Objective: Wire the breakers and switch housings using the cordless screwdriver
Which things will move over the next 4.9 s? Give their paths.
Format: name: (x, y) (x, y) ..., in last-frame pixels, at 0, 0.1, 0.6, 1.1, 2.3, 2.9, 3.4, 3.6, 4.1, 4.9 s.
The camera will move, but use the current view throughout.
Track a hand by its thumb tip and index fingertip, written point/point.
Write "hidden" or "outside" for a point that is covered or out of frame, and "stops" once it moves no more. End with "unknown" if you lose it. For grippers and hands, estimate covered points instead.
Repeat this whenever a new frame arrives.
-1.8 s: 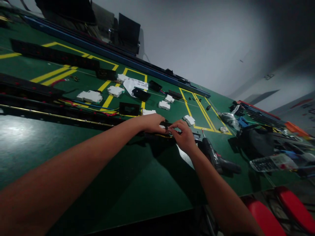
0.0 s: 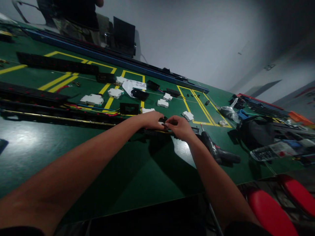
cordless screwdriver: (216, 151) (216, 151) (216, 151) (212, 151) (195, 168) (195, 164) (193, 166) (193, 167) (195, 168) (236, 163)
long black power strip with brass rail and wired breaker: (94, 122) (94, 121) (94, 123) (96, 123) (102, 123) (99, 123) stops
right hand: (166, 124)/(166, 124) (166, 124)/(166, 124) (208, 138)/(199, 129) (218, 159)/(214, 141) (191, 168)/(186, 151) (191, 170)/(183, 146) (190, 171)/(182, 143) (190, 171)/(181, 142) (192, 173)/(184, 143) (231, 167)/(230, 157)

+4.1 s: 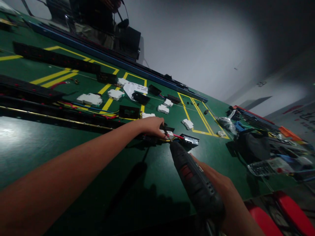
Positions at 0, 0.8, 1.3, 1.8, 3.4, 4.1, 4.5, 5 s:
cordless screwdriver: (197, 184) (237, 178) (211, 171) (212, 163) stops
left hand: (166, 139)/(163, 126) (169, 140)/(165, 128) (169, 139)/(165, 127) (168, 137)/(164, 126) (169, 138)/(166, 126) (163, 141)/(164, 131) (163, 139)/(162, 132) (162, 138)/(161, 132)
right hand: (195, 191)/(187, 155) (233, 183)/(231, 172) (219, 175)/(212, 158) unknown

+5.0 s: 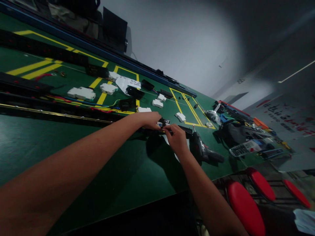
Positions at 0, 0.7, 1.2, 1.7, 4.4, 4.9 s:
cordless screwdriver: (203, 151) (203, 151) (203, 151) (203, 151) (183, 160) (183, 162)
left hand: (160, 129)/(158, 124) (162, 129)/(157, 125) (162, 129)/(158, 124) (163, 130)/(158, 125) (162, 131)/(168, 119) (162, 130)/(167, 120)
right hand: (165, 129)/(163, 129) (164, 129)/(163, 128) (168, 136)/(164, 126) (187, 136)/(183, 125) (194, 171)/(185, 161) (192, 170)/(187, 163)

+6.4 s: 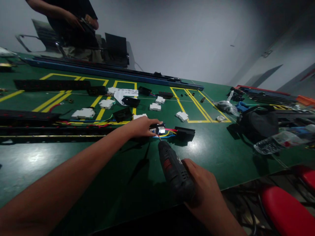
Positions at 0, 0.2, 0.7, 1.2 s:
cordless screwdriver: (175, 171) (178, 170) (211, 164) (232, 160)
long black power strip with brass rail and wired breaker: (86, 134) (87, 135) (93, 135) (96, 137)
right hand: (186, 187)/(181, 173) (186, 185)/(178, 166) (206, 171)/(202, 161) (237, 169)/(229, 152)

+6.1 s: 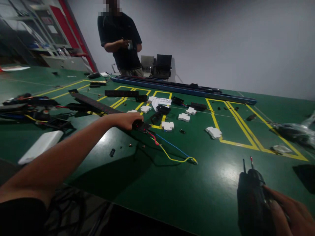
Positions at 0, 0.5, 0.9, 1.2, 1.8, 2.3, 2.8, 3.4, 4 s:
long black power strip with red dots and loose wires: (106, 110) (108, 113) (110, 115) (110, 114) (112, 115) (111, 116) (125, 124) (125, 123) (123, 123)
white circuit breaker: (146, 109) (146, 109) (146, 109) (146, 109) (144, 110) (186, 121) (194, 159) (185, 156) (186, 161)

